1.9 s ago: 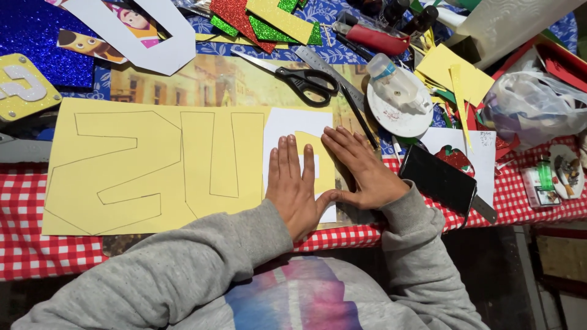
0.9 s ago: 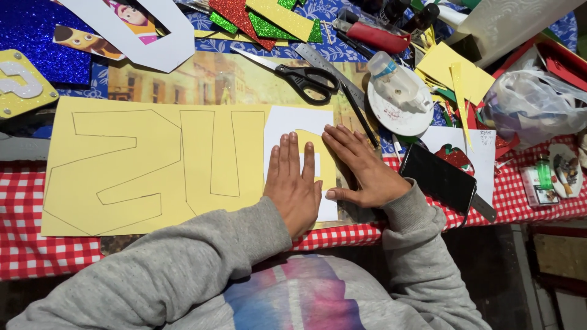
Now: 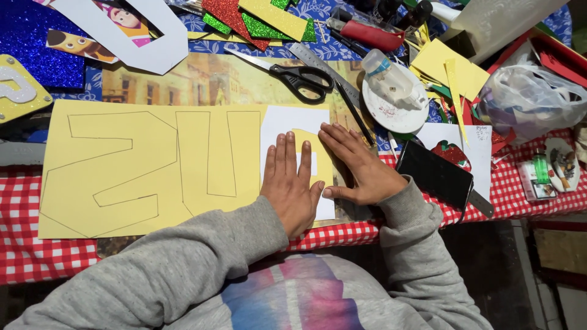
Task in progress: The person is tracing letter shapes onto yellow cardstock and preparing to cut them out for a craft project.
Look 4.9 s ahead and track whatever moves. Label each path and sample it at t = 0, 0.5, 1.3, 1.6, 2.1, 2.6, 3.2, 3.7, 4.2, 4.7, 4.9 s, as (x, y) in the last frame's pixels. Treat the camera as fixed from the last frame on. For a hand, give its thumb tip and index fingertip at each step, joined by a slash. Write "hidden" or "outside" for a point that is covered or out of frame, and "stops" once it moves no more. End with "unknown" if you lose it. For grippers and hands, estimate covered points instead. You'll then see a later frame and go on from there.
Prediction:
left hand: (320, 182)/(303, 141) (311, 174)/(306, 140) (321, 182)/(311, 137) (323, 188)/(318, 142) (323, 187)/(318, 141) (325, 192)/(316, 139) (323, 192)/(315, 138) (322, 188)/(316, 138) (322, 189)/(315, 136) stops
right hand: (323, 196)/(321, 132) (324, 195)/(321, 132) (324, 191)/(322, 131) (337, 168)/(326, 129) (329, 184)/(325, 131) (330, 190)/(324, 130) (329, 186)/(326, 129) (327, 185)/(325, 130) (326, 179)/(325, 128) (330, 178)/(328, 128) (360, 139)/(360, 114)

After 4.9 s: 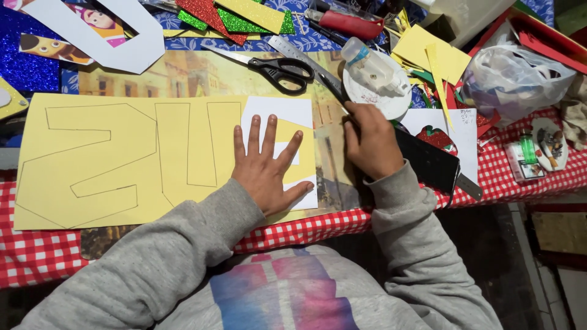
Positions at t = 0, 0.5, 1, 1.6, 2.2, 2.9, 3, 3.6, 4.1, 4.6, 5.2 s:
black pencil: (338, 95) (346, 96) (346, 96) (346, 96) (346, 96) (336, 81) (333, 78) (272, 67) (292, 83) (289, 84) (287, 84)
left hand: (310, 186)/(300, 131) (309, 184)/(300, 130) (310, 182)/(299, 131) (306, 174)/(295, 127) (308, 182)/(306, 129) (310, 181)/(307, 124) (309, 183)/(305, 127) (308, 187)/(302, 134) (307, 185)/(297, 145) (309, 184)/(299, 142) (308, 184)/(299, 139)
right hand: (343, 130)/(342, 105) (329, 141)/(331, 136) (318, 199)/(315, 188) (317, 201)/(314, 188) (318, 202)/(317, 192) (345, 85)/(346, 84) (342, 80)/(343, 80) (274, 72)/(263, 57) (274, 91)/(273, 90) (272, 91)/(272, 89) (268, 91)/(267, 90)

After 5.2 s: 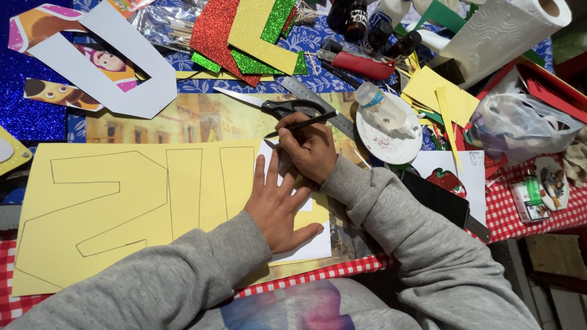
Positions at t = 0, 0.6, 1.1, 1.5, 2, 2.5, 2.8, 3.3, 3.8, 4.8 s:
black pencil: (301, 125) (310, 123) (336, 124) (353, 124) (371, 124) (342, 141) (329, 148) (325, 149) (319, 164) (325, 161)
left hand: (320, 228)/(311, 179) (320, 228)/(306, 186) (322, 228)/(315, 175) (322, 227)/(318, 170) (320, 227)/(316, 171) (321, 226)/(315, 175) (321, 224)/(312, 175) (321, 224)/(318, 170) (318, 226)/(294, 186) (319, 226)/(305, 190)
right hand: (282, 131)/(280, 129) (291, 130)/(290, 129) (317, 128)/(316, 130) (335, 128)/(333, 131) (350, 127)/(348, 129) (321, 147)/(319, 146) (309, 157)/(306, 155) (305, 156)/(303, 155) (303, 176)/(301, 172) (309, 174)/(308, 173)

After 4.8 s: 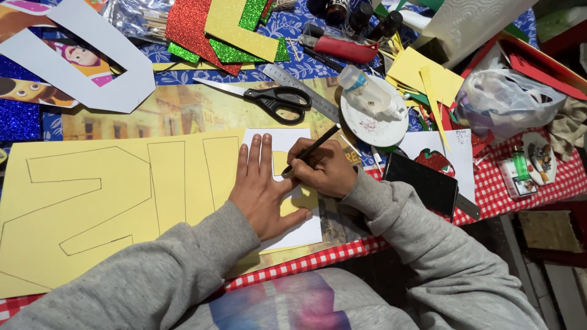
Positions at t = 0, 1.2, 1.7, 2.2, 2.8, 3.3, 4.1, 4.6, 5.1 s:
black pencil: (311, 149) (325, 145) (340, 134) (311, 134) (319, 131) (328, 132) (349, 135) (368, 134) (373, 187)
right hand: (294, 163)/(294, 162) (310, 159)/(309, 158) (318, 146)/(314, 146) (292, 143)/(291, 142) (300, 142)/(299, 141) (309, 142)/(308, 143) (330, 144)/(328, 146) (345, 143)/(342, 146) (347, 191)/(345, 191)

